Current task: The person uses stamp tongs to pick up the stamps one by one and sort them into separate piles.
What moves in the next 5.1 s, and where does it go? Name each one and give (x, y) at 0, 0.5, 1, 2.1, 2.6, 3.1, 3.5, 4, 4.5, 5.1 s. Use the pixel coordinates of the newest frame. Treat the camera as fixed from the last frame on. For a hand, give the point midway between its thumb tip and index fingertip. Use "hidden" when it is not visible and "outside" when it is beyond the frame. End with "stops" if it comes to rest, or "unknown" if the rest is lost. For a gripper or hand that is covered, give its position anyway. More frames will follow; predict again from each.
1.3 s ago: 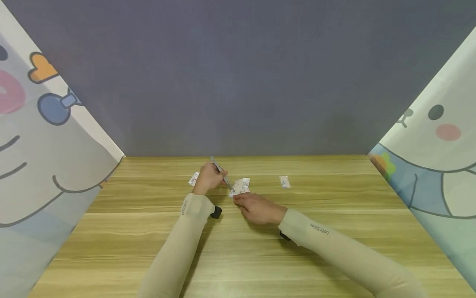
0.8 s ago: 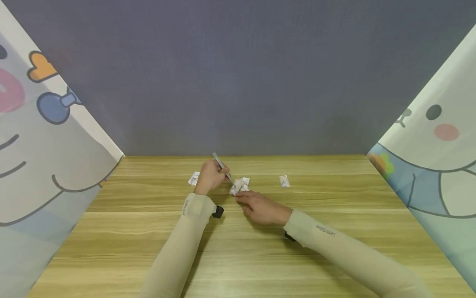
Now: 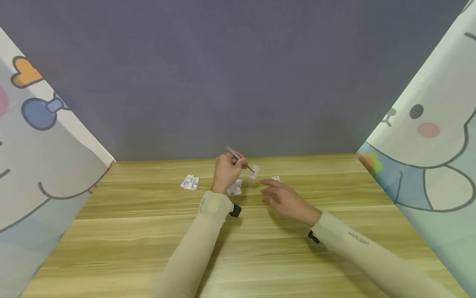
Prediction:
metal stamp tongs: (239, 159) (259, 164) (265, 168) (227, 164) (219, 168) (215, 170) (215, 171) (217, 171) (217, 170) (221, 173)
beige postage stamp: (254, 172) (272, 178) stops
left hand: (245, 160) (263, 166) (269, 169) (229, 164) (221, 169) (217, 171) (217, 171) (220, 171) (221, 171) (223, 173)
right hand: (264, 199) (271, 193) (274, 197) (273, 193) stops

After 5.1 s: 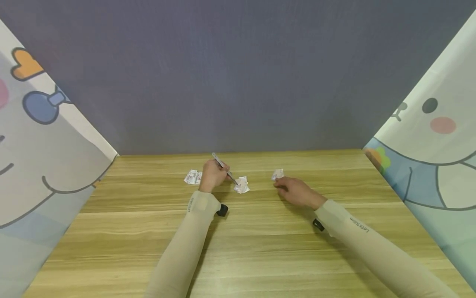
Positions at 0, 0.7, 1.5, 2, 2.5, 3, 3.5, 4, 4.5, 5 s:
metal stamp tongs: (225, 169) (228, 157) (259, 159) (264, 158) (268, 164) (240, 159) (225, 163) stops
beige postage stamp: (241, 185) (246, 173) (274, 172) (281, 174) stops
left hand: (227, 169) (234, 158) (263, 159) (267, 159) (271, 164) (243, 160) (227, 164) (227, 167) stops
right hand: (277, 190) (278, 191) (283, 189) (289, 187) (284, 191) stops

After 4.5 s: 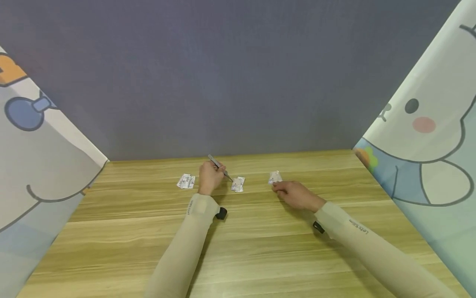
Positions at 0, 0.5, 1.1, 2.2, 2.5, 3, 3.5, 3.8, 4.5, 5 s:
metal stamp tongs: (220, 168) (219, 168) (221, 169) (221, 171) (220, 170) (222, 168) (216, 164) (223, 163) (240, 158) (228, 165)
left hand: (223, 168) (222, 170) (223, 170) (223, 170) (223, 170) (225, 169) (220, 166) (228, 164) (244, 158) (231, 165)
right hand: (276, 192) (276, 193) (276, 193) (238, 199) (237, 199) (238, 200) (241, 196) (253, 192) (276, 189) (249, 196)

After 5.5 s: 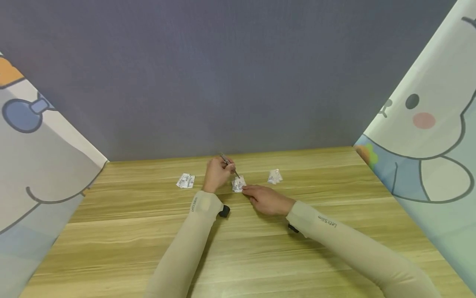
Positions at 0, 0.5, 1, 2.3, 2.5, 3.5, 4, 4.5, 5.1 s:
metal stamp tongs: (231, 166) (232, 162) (230, 163) (263, 161) (253, 160) (231, 164) (235, 164) (226, 165) (223, 169)
beige postage stamp: (239, 182) (240, 179) (239, 181) (275, 175) stops
left hand: (232, 166) (234, 162) (232, 163) (265, 161) (257, 162) (235, 168) (238, 168) (229, 167) (225, 170)
right hand: (245, 197) (254, 195) (236, 200) (274, 188) stops

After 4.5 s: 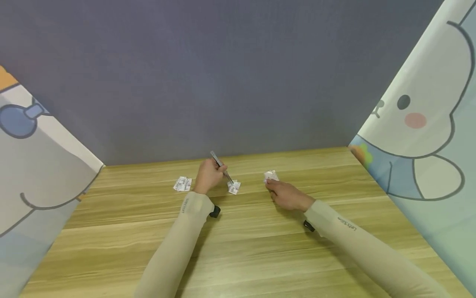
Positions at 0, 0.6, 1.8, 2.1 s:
metal stamp tongs: (222, 167) (219, 171) (216, 165) (211, 161)
white printed postage stamp: (234, 187) (233, 187) (232, 180) (226, 175)
left hand: (225, 169) (221, 172) (219, 165) (214, 162)

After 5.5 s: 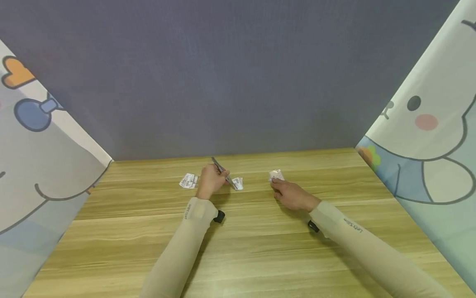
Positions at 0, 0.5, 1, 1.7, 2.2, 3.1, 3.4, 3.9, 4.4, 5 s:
metal stamp tongs: (224, 173) (225, 172) (226, 170) (220, 165) (216, 165) (223, 165) (227, 166) (226, 168) (202, 159) (170, 163)
white printed postage stamp: (238, 184) (238, 183) (240, 183) (238, 181) (235, 183) (237, 183) (238, 182) (238, 182) (218, 172) (188, 175)
left hand: (226, 175) (228, 174) (229, 173) (222, 165) (217, 164) (227, 166) (229, 168) (229, 169) (205, 159) (171, 163)

